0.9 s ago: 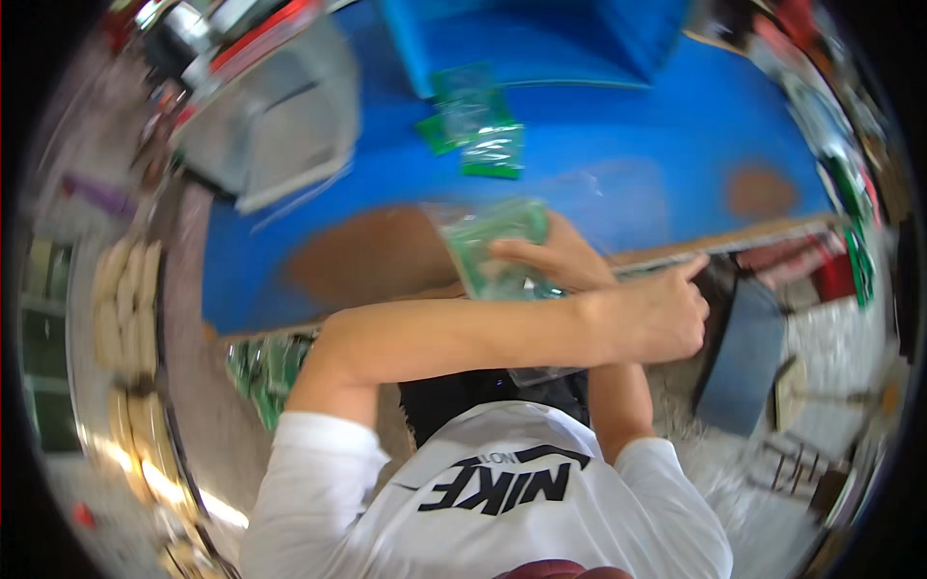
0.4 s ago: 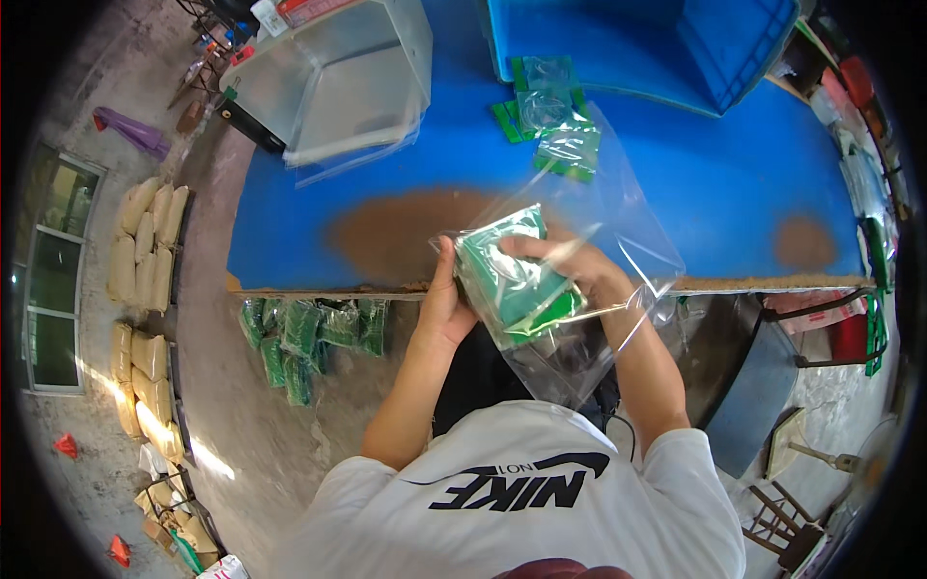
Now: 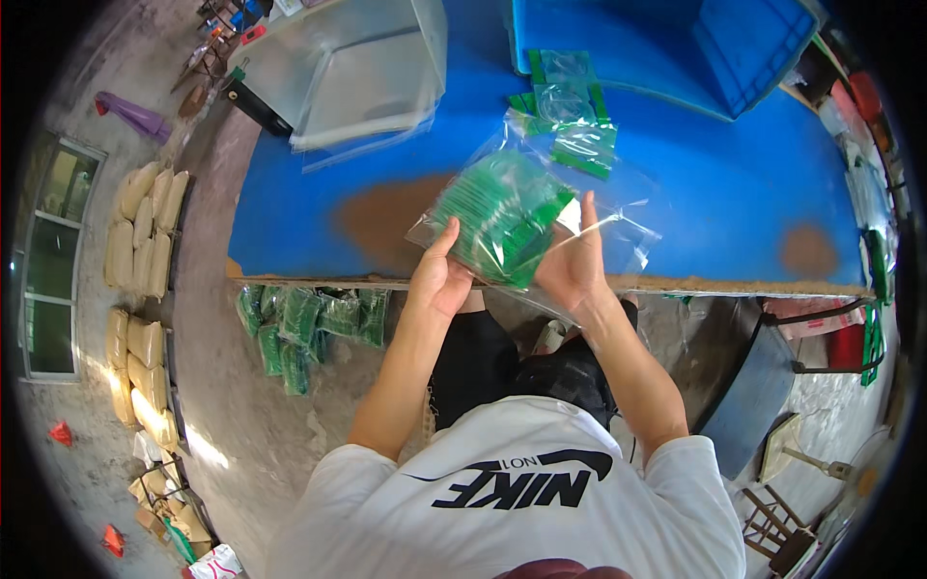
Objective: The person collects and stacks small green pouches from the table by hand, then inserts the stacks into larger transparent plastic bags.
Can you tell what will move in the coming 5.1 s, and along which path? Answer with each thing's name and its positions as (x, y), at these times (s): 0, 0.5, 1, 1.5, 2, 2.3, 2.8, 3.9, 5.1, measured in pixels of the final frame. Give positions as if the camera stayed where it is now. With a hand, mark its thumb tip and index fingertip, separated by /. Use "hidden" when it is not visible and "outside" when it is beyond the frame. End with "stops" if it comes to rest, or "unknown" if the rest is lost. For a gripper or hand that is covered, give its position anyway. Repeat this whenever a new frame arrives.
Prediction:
large transparent plastic bag: (536, 224) (486, 260) (444, 246) (365, 250) (345, 239) stops
thick stack of green pouches: (501, 217) (469, 223) (428, 198) (360, 215) (337, 208) stops
small bunch of green pouches: (568, 127) (568, 127) (568, 127) (557, 177) (570, 182) (596, 191) (596, 191) (442, 313) (481, 299)
single green pouch: (561, 67) (561, 67) (561, 67) (561, 67) (561, 67) (561, 67) (561, 67) (561, 67) (542, 122)
small clear plastic scrap: hidden hidden hidden hidden (555, 165) (606, 298) hidden hidden hidden
left hand: (451, 217)/(462, 213) (410, 226)/(419, 223) (425, 196)/(410, 157) (366, 244)/(357, 199) (514, 268)/(515, 257) (492, 260)/(494, 248) (522, 315)/(525, 306) (467, 334)/(454, 296) (500, 336)/(494, 313)
right hand: (593, 190)/(518, 197) (526, 219)/(500, 230) (529, 206)/(522, 205) (533, 175)/(552, 130) (549, 181)/(558, 171) (617, 291)/(607, 296) (571, 338)/(569, 352) (532, 272)/(531, 264) (521, 164)/(558, 125)

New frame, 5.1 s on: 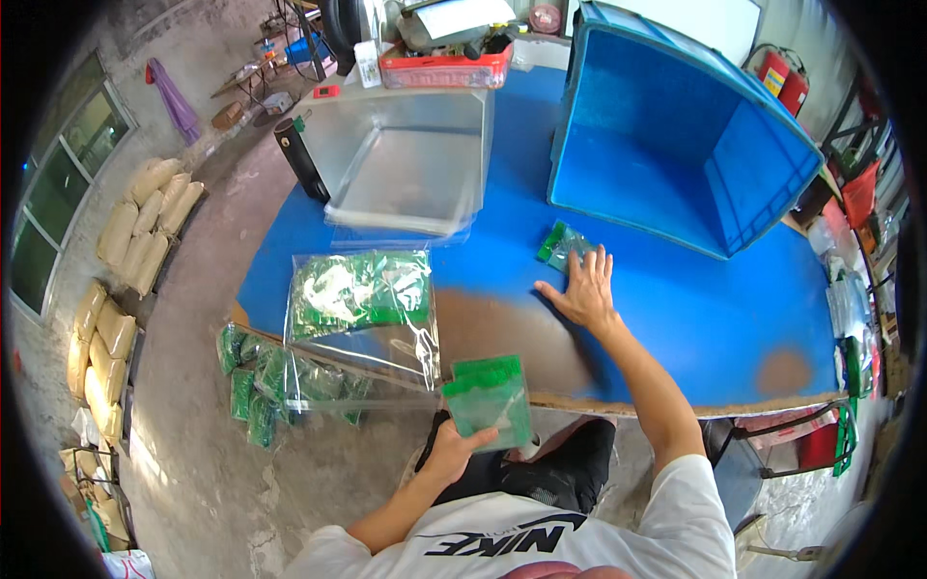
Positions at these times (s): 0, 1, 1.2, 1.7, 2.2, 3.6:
small bunch of green pouches: (488, 401) (502, 379) (525, 344) (537, 333) (534, 329) (490, 198)
left hand: (493, 435)/(490, 413) (493, 408)/(487, 380) (516, 356)/(499, 316) (525, 348)/(522, 322) (527, 351)/(528, 330) (557, 501)/(567, 496)
right hand: (540, 283)/(579, 252) (532, 385)/(527, 363) (532, 357)/(548, 322) (536, 347)/(552, 322) (533, 352)/(547, 320) (548, 330)/(549, 331)

